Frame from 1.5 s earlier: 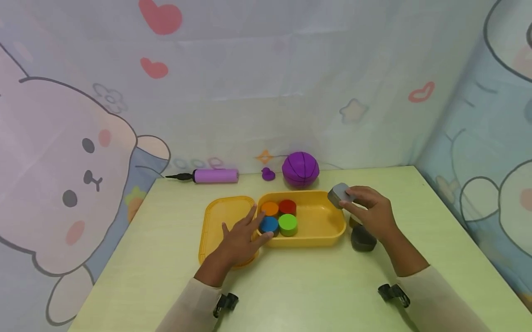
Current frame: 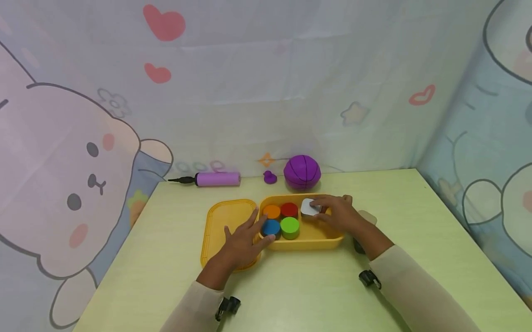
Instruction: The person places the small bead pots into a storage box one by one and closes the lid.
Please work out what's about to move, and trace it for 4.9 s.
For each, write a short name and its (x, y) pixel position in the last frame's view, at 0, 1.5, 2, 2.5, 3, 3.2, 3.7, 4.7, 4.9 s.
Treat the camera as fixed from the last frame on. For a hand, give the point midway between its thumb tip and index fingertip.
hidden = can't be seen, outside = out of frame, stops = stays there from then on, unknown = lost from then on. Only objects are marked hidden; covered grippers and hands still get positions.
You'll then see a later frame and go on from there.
right hand: (308, 208) (318, 202) (337, 205) (356, 208) (363, 214) stops

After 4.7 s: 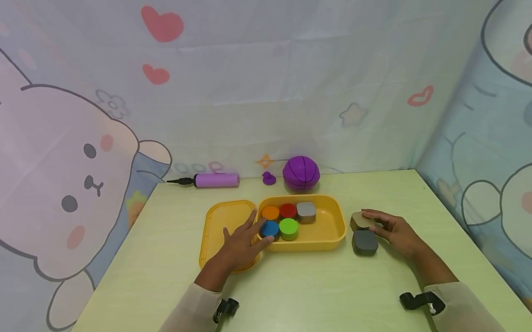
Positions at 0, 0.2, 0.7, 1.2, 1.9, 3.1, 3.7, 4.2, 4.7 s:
beige square bead pot: (362, 221) (362, 220) (367, 210) (350, 206) (321, 219) (311, 228) stops
right hand: (358, 217) (358, 216) (364, 207) (352, 208) (319, 219) (310, 225) (311, 223) (310, 222) (324, 212)

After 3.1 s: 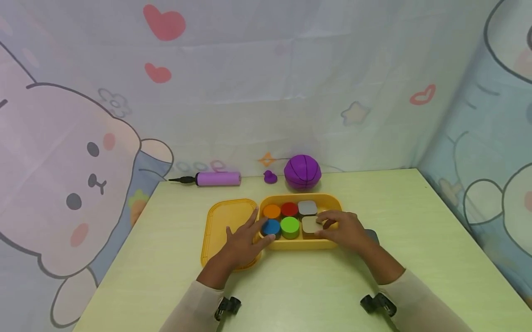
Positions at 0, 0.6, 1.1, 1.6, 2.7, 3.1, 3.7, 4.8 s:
dark gray square bead pot: (372, 237) (372, 237) (372, 237) (372, 237) (367, 241) (367, 240) (366, 240) (355, 209)
right hand: (311, 224) (312, 222) (311, 221) (325, 211) (362, 229) (362, 236) (361, 236) (356, 207)

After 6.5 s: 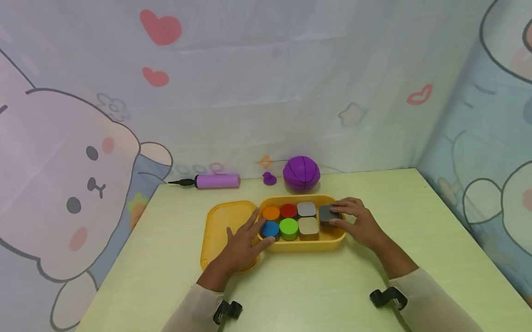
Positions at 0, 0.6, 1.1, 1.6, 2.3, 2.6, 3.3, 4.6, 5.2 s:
yellow storage box lid: (230, 235) (230, 235) (230, 235) (230, 235) (230, 235) (230, 235) (230, 237) (243, 209) (274, 203)
right hand: (325, 213) (324, 213) (323, 211) (302, 225) (264, 260) (258, 267) (247, 267) (271, 219) (302, 189)

